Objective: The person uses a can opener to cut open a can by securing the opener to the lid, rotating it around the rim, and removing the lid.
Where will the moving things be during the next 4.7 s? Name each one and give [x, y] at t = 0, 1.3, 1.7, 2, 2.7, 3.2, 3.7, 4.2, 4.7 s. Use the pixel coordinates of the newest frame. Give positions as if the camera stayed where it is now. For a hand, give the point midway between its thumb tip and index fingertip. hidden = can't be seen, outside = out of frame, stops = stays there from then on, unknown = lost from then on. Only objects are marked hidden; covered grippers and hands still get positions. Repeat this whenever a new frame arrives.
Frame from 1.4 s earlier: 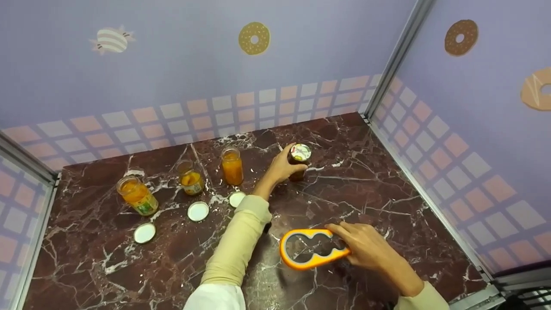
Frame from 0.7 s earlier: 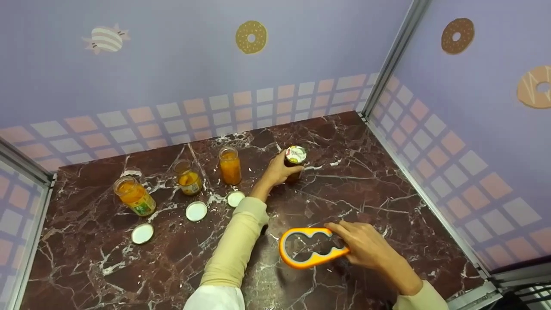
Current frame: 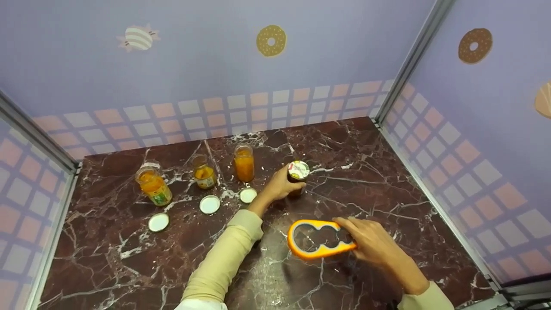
orange and gray jar opener: [327, 239] [314, 237] [307, 237] [299, 242] [288, 255] stops
glass jar of dark brown fruit: [296, 179] [277, 231] [282, 247] [283, 260] [286, 266] stops
white jar lid with printed top: [298, 170] [279, 222] [283, 240] [284, 252] [288, 256] stops
left hand: [298, 171] [282, 228] [286, 243] [290, 257] stops
right hand: [339, 229] [325, 225] [318, 226] [312, 230] [302, 242] stops

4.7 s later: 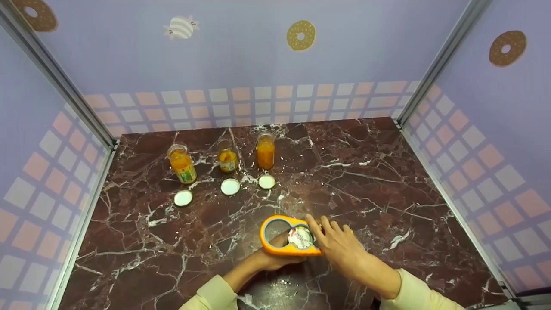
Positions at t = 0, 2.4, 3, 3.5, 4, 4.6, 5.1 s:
orange and gray jar opener: [300, 238] [306, 233] [323, 218] [332, 213] [340, 211] [348, 214] [350, 214]
glass jar of dark brown fruit: [299, 247] [299, 241] [299, 237] [300, 218] [302, 197] [306, 174] [306, 163]
white jar lid with printed top: [300, 238] [305, 233] [323, 218] [332, 213] [340, 211] [348, 214] [350, 214]
left hand: [306, 238] [300, 246] [304, 240] [303, 212] [306, 191] [309, 169] [308, 159]
right hand: [315, 228] [310, 214] [330, 207] [339, 204] [347, 205] [354, 208] [358, 207]

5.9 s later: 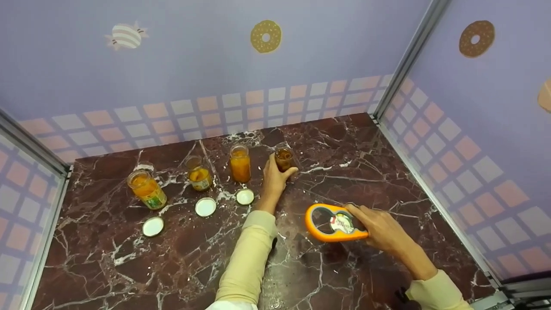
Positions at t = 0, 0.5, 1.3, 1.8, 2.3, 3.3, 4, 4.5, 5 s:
orange and gray jar opener: [342, 223] [343, 222] [340, 222] [338, 222] [330, 225] [320, 236] [324, 237] [326, 237] [322, 243]
white jar lid with printed top: [342, 223] [343, 222] [340, 222] [338, 222] [330, 226] [320, 238] [322, 241] [293, 216] [284, 189]
left hand: [284, 157] [283, 154] [277, 154] [290, 185] [309, 226] [306, 234] [309, 237] [285, 215] [277, 188]
right hand: [350, 217] [350, 216] [348, 214] [344, 214] [337, 217] [327, 227] [332, 227] stops

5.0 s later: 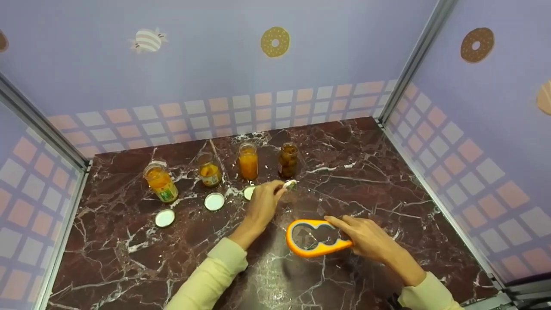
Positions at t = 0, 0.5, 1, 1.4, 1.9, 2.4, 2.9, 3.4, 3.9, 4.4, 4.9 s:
orange and gray jar opener: [325, 237] [324, 239] [325, 237] [324, 238] [325, 237] [331, 226] [338, 210] [345, 197] [348, 190] [346, 193] [346, 195]
left hand: [283, 184] [282, 182] [284, 186] [284, 190] [283, 190] [275, 186] [262, 195] [233, 215] [185, 234] [166, 245] [160, 251]
right hand: [334, 226] [334, 227] [334, 227] [332, 228] [331, 228] [336, 223] [345, 213] [352, 204] [356, 198] [352, 205] [351, 207]

